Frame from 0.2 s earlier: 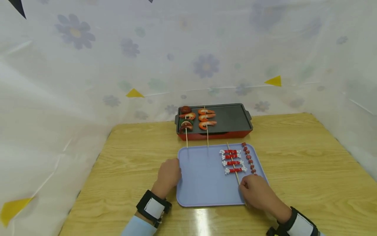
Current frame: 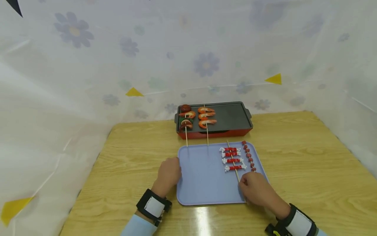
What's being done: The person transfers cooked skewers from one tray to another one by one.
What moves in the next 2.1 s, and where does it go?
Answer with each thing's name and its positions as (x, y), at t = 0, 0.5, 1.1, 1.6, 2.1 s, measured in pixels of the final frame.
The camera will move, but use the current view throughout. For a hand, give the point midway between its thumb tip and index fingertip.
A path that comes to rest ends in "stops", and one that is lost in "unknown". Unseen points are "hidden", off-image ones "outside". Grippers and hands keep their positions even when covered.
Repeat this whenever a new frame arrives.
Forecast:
left hand: (179, 167) (179, 167) (179, 167) (202, 146) unknown
right hand: (241, 187) (244, 184) (262, 163) (262, 165) unknown

